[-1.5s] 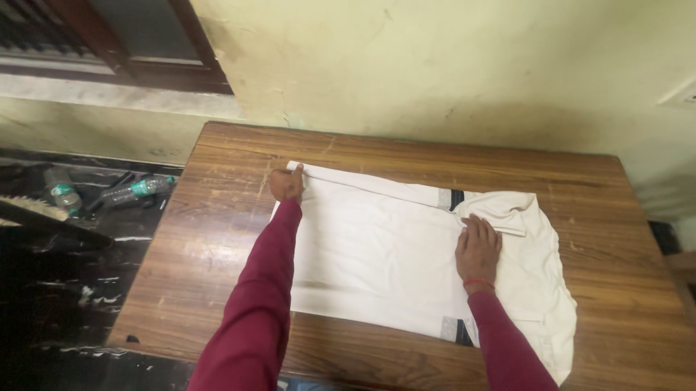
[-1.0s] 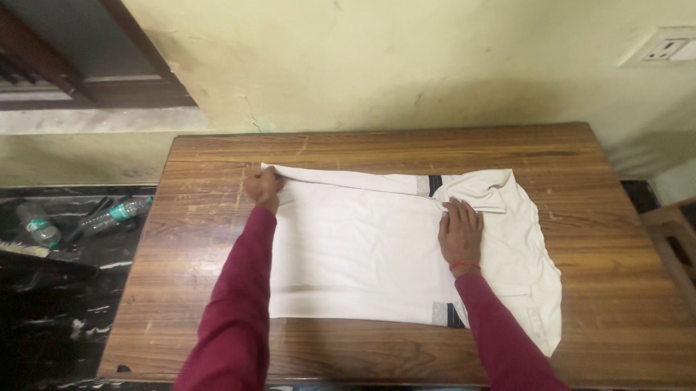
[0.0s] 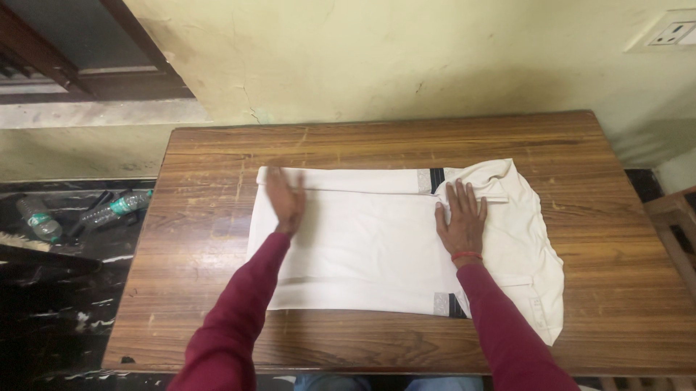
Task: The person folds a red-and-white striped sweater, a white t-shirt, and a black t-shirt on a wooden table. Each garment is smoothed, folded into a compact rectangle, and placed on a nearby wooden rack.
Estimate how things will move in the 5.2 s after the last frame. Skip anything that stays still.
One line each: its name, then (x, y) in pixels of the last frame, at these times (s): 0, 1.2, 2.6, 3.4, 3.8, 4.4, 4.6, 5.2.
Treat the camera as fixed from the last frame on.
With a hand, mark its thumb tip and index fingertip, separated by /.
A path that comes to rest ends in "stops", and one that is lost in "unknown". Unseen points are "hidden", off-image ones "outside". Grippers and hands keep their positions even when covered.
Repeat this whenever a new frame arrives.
left hand: (301, 174)/(279, 160) (341, 188)/(330, 164) (385, 189)/(372, 165) (278, 183)/(261, 165) (274, 189)/(255, 166) (271, 300)/(250, 276) (267, 305)/(255, 285) (258, 319)/(257, 305)
right hand: (440, 205)/(449, 184) (437, 204)/(444, 184) (434, 204)/(442, 185) (435, 205)/(443, 186) (435, 205)/(444, 186) (438, 205)/(446, 185) (439, 203)/(445, 185) (495, 301)/(496, 286)

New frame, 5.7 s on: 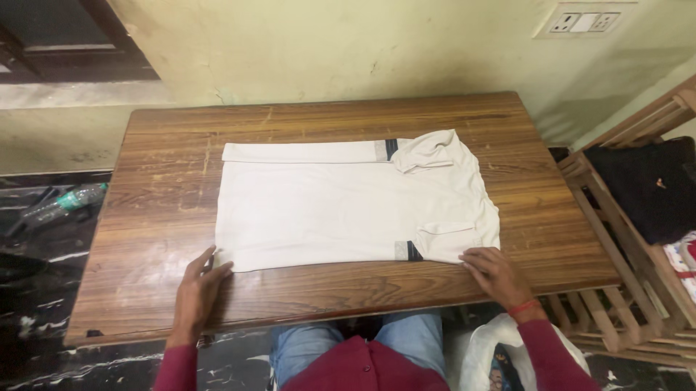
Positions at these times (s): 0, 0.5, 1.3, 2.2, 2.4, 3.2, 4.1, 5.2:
white t-shirt with dark stripe: (357, 203) (360, 205) (365, 211) (358, 189) (359, 189) (368, 195) (364, 217) (398, 218)
left hand: (221, 277)/(230, 268) (222, 276)/(229, 268) (209, 211)/(219, 205) (302, 187)/(295, 162) (311, 199)/(302, 171) (260, 187)/(223, 171) (227, 209)/(226, 207) (331, 208)/(325, 199)
right hand: (468, 267)/(462, 256) (478, 270)/(474, 263) (489, 197)/(486, 189) (390, 181)/(394, 157) (383, 189)/(388, 165) (419, 185)/(432, 163) (418, 210)/(433, 185) (422, 212)/(438, 188)

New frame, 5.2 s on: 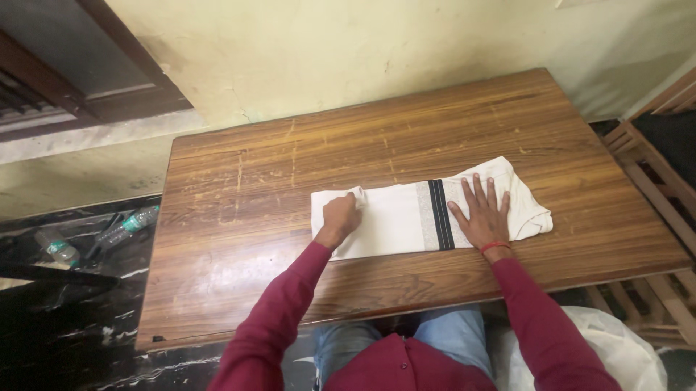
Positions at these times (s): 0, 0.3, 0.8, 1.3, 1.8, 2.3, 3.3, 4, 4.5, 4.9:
left hand: (358, 211)/(352, 203) (357, 231)/(353, 213) (369, 241)/(360, 203) (337, 260)/(333, 236) (316, 262)/(313, 254) (313, 263)/(314, 258) (334, 232)/(328, 206) (325, 224)/(309, 204) (322, 218)/(310, 219) (314, 216)/(309, 210)
right hand: (450, 206)/(465, 180) (450, 205)/(465, 180) (450, 205)/(464, 179) (451, 205)/(466, 180) (414, 230)/(411, 219) (370, 256)/(364, 249) (325, 227)/(333, 199) (324, 225)/(353, 193) (327, 227)/(353, 194) (304, 242)/(321, 208)

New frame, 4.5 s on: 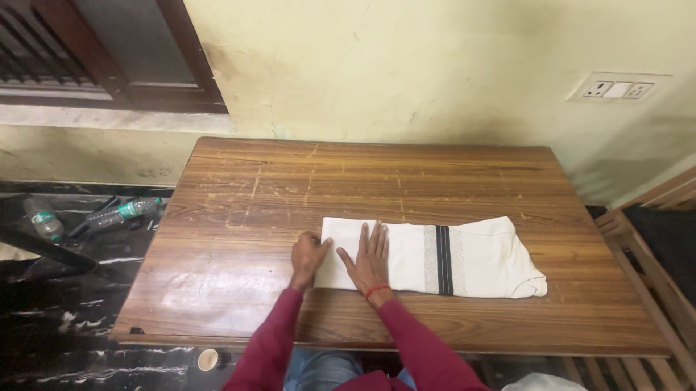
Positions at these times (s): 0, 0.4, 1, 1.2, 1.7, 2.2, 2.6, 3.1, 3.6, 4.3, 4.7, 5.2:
white t-shirt with dark stripe: (428, 257) (428, 259) (436, 256) (438, 255) (442, 259) (439, 259) (439, 255) (414, 258) (385, 263) (384, 260) (384, 274) (396, 278)
left hand: (332, 241)/(319, 240) (328, 237)/(322, 231) (348, 250)/(349, 236) (390, 273)/(379, 239) (409, 286)/(397, 251) (396, 286)/(387, 250) (347, 261)/(345, 246) (336, 260)/(340, 248) (369, 268)/(354, 240) (385, 265)/(382, 237) (390, 256)/(367, 231) (394, 258)/(390, 246)
right hand: (338, 250)/(368, 224) (315, 260)/(337, 230) (388, 248)/(388, 224) (418, 253)/(416, 232) (412, 252)/(426, 229) (388, 255)/(403, 229) (361, 266)/(380, 241) (364, 265)/(367, 235) (402, 252)/(402, 229) (385, 266)/(394, 239) (402, 280)/(416, 263) (421, 305)/(436, 294)

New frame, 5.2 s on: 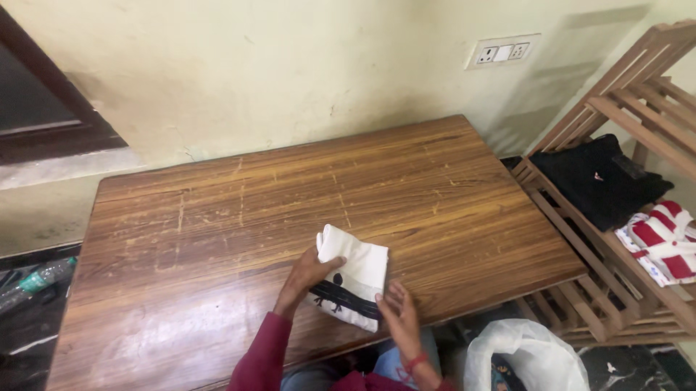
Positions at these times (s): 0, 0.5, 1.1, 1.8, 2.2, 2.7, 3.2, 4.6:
white t-shirt with dark stripe: (350, 279) (372, 288) (469, 284) (636, 196) (627, 162) (625, 167) (621, 176) hidden
left hand: (342, 262)/(337, 250) (367, 272)/(357, 250) (424, 244)/(418, 234) (445, 258)/(431, 241) (447, 256)/(432, 241) (449, 256)/(434, 242) (448, 260)/(434, 243) (430, 275)/(432, 267)
right hand: (380, 299)/(392, 283) (412, 293)/(381, 284) (489, 314)/(481, 308) (647, 218)/(636, 214) (655, 174)/(647, 167) (636, 177)/(636, 177) (640, 188)/(675, 182) (464, 258)/(478, 252)

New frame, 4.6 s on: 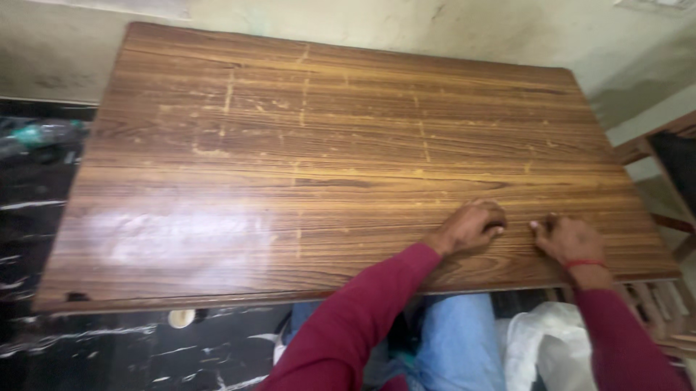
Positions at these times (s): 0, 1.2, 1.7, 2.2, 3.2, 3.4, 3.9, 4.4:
black t-shirt with blue graphic print: hidden hidden hidden hidden (561, 210) (520, 169) (436, 153) (400, 172)
left hand: (502, 232)/(505, 224) (494, 232)/(493, 224) (490, 232)/(494, 216) (492, 233)/(493, 219) (504, 272)/(507, 244) (483, 236)/(486, 215) (328, 173)/(327, 148) (322, 171)/(318, 134)

